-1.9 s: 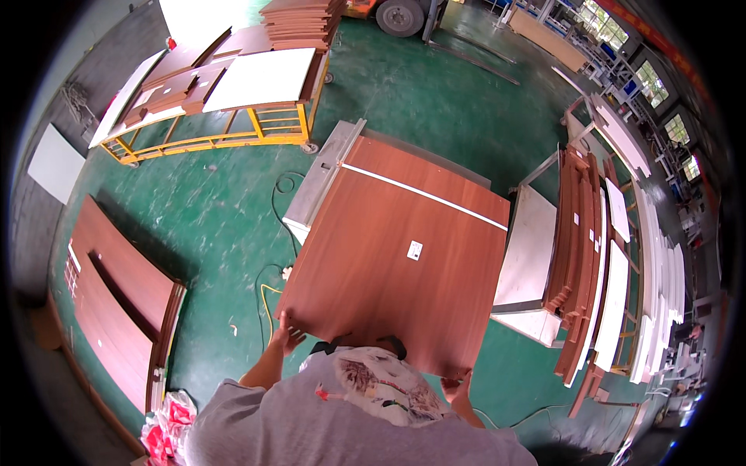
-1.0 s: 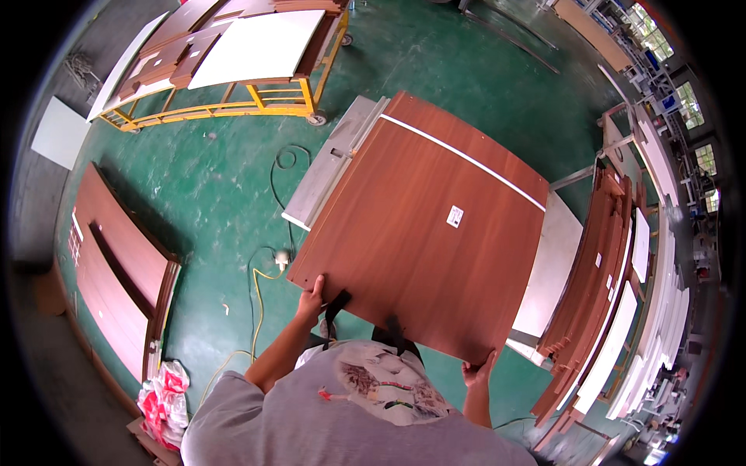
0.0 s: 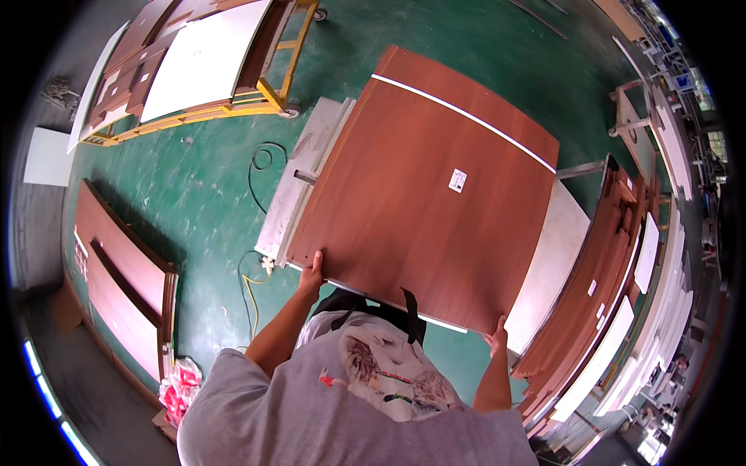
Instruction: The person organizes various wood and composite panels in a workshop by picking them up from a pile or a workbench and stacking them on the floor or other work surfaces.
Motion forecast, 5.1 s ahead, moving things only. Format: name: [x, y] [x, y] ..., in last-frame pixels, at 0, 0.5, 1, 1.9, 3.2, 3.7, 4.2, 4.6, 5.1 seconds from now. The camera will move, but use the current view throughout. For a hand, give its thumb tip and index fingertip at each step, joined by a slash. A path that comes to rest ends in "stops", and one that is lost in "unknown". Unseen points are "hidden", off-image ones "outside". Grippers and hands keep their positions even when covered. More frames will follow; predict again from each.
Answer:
bundle of brown wood-grain panels: [436, 186] [441, 153] [438, 140] [446, 142] stops
white tape strip: hidden hidden hidden [549, 250] [407, 182] [407, 201] [410, 198] [408, 203] [404, 198]
left hand: [319, 252]/[327, 263] [330, 207]/[339, 229] [389, 205]/[375, 195] [407, 211]/[404, 182] [296, 160]/[294, 154] [297, 178]/[294, 176] [303, 176]/[301, 174] [304, 182]/[307, 179] [290, 179]/[293, 176]
right hand: [508, 313]/[495, 323] [526, 270]/[511, 290] [522, 259]/[512, 272] [524, 240]/[521, 228] [447, 210]/[452, 189] [438, 212]/[447, 189] [440, 211]/[447, 188] unknown

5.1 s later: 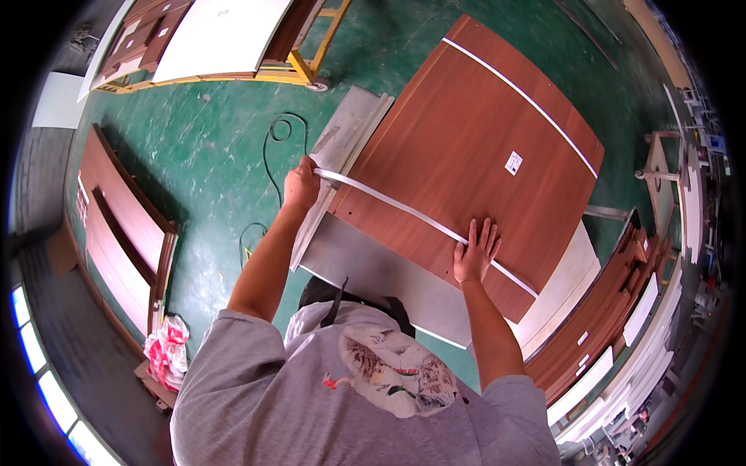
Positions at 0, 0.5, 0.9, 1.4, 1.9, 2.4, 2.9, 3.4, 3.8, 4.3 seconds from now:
bundle of brown wood-grain panels: [486, 167] [486, 167] [486, 167] [486, 167] [486, 167] [486, 167] [493, 154] [485, 150] [492, 156] [493, 199]
white tape strip: [434, 223] [437, 227] [435, 231] [444, 241] [450, 242] [456, 247] [461, 241] [461, 224] [462, 216] [453, 271]
left hand: [316, 173]/[320, 170] [334, 180]/[332, 176] [330, 182]/[330, 178] [336, 188]/[332, 165] [386, 219]/[378, 183] [386, 217]/[377, 181] [382, 214]/[374, 175] [333, 163]/[323, 144] [351, 158]/[339, 154] [332, 220]/[317, 219]
right hand: [464, 241]/[478, 220] [463, 241]/[479, 221] [464, 241]/[479, 222] [464, 241]/[477, 223] [527, 273]/[543, 278] [532, 290]/[522, 293] [530, 280]/[527, 277] [543, 270]/[527, 273] [543, 267]/[531, 268] [537, 310]/[524, 307]

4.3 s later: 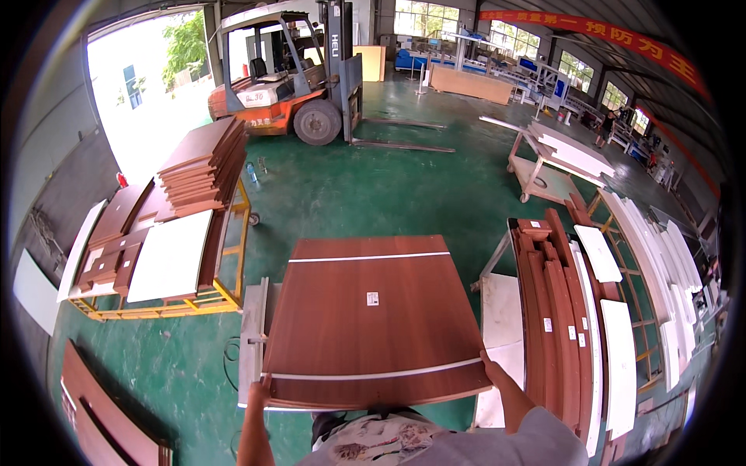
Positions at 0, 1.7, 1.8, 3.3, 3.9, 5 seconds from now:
bundle of brown wood-grain panels: [372, 315] [365, 434] [363, 436] [318, 441] [192, 435] [69, 404]
white tape strip: [375, 376] outside outside outside outside [66, 369]
left hand: [265, 380]/[259, 388] outside outside outside outside unknown
right hand: [477, 353]/[471, 363] outside outside [376, 345]/[376, 349] [202, 347]/[211, 354] [59, 331]/[66, 334]

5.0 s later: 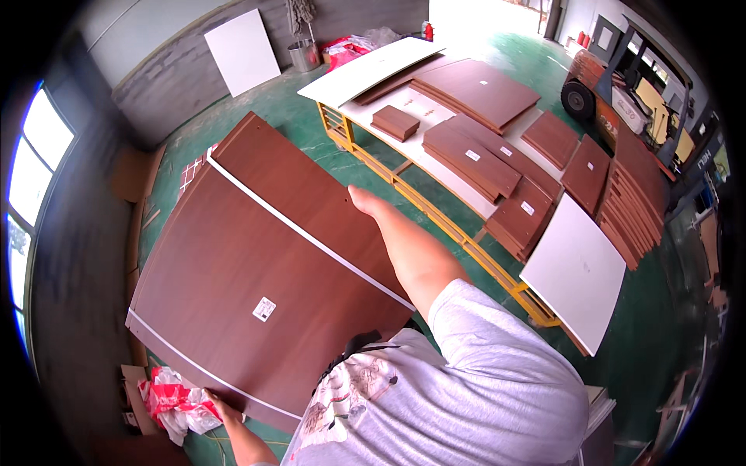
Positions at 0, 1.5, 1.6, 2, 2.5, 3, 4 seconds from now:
bundle of brown wood-grain panels: [263, 285] [212, 149] [208, 151] [222, 119] [243, 91] [257, 63] [206, 89]
white tape strip: [311, 240] [236, 135] [232, 137] [247, 105] [275, 74] [285, 40] [215, 69]
left hand: [205, 387]/[219, 380] [173, 179]/[178, 195] [172, 177]/[177, 192] [181, 146]/[184, 159] [199, 112]/[202, 118] [219, 78]/[224, 87] [192, 103]/[197, 111]
right hand: [352, 185]/[356, 192] [256, 91]/[255, 99] [255, 91]/[254, 100] [260, 71]/[260, 78] [286, 53]/[288, 60] [300, 32]/[302, 40] [217, 61]/[219, 66]

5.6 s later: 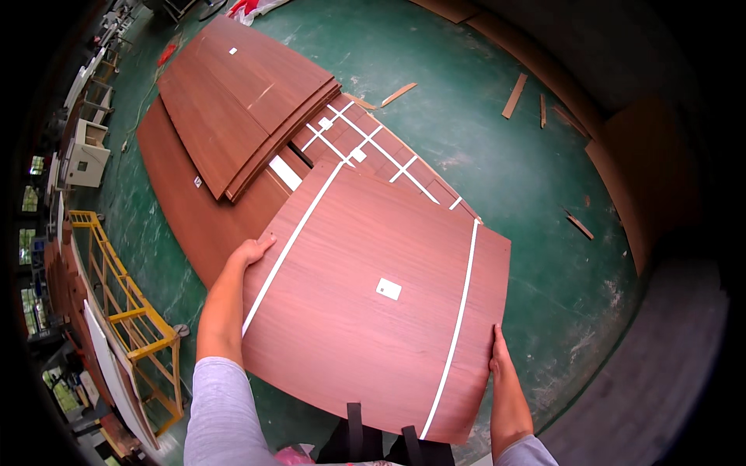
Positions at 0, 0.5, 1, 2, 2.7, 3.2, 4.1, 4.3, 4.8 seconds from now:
bundle of brown wood-grain panels: [380, 291] [368, 242] [356, 219] [354, 221] [350, 218] [354, 212] [354, 213] [357, 213] [350, 200]
white tape strip: [458, 329] [443, 291] [416, 266] [418, 268] [402, 265] [409, 254] [407, 254] [408, 254] [390, 273]
left hand: [280, 237]/[265, 249] [270, 189]/[258, 188] [314, 302]/[296, 297] [368, 344]/[378, 339] [350, 339]/[350, 351] [345, 323]/[346, 330] [349, 325]/[346, 339] [352, 322]/[336, 337] [450, 366]/[443, 350]
right hand: [500, 324]/[490, 327] [487, 285]/[474, 291] [456, 330]/[472, 334] [476, 235]/[473, 242] [480, 241]/[487, 246] [469, 223]/[486, 209] [470, 221]/[494, 206] [478, 229]/[499, 213] [540, 377]/[539, 377]

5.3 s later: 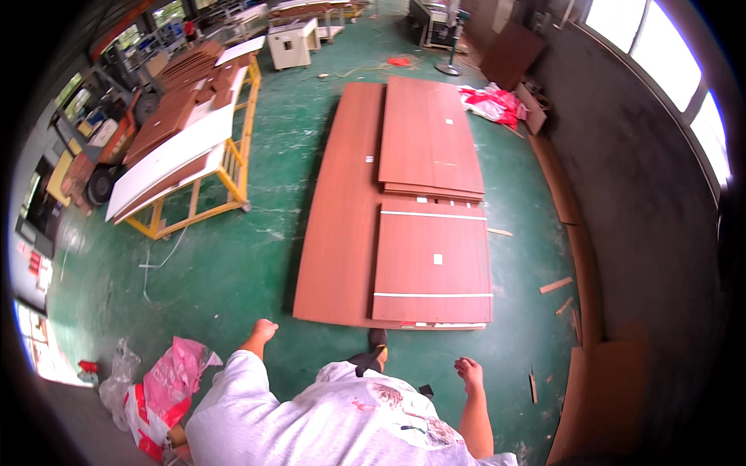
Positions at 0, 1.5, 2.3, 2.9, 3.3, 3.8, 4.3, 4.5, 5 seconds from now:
long white panel with drilled holes: [170, 160] [170, 160] [170, 160] [180, 159] [187, 164] [201, 139] [197, 145] [201, 137] [187, 125]
left hand: [281, 328]/[277, 332] [191, 369]/[195, 372] [167, 208]/[171, 214] [173, 187]/[178, 193] [178, 199]/[186, 202] unknown
right hand: [465, 362]/[461, 360] [326, 361]/[326, 366] [231, 162]/[240, 160] [243, 147]/[255, 146] [265, 153]/[272, 161] [274, 134]/[278, 149] [290, 136]/[289, 149] [288, 129]/[287, 143] [243, 126]/[247, 128]

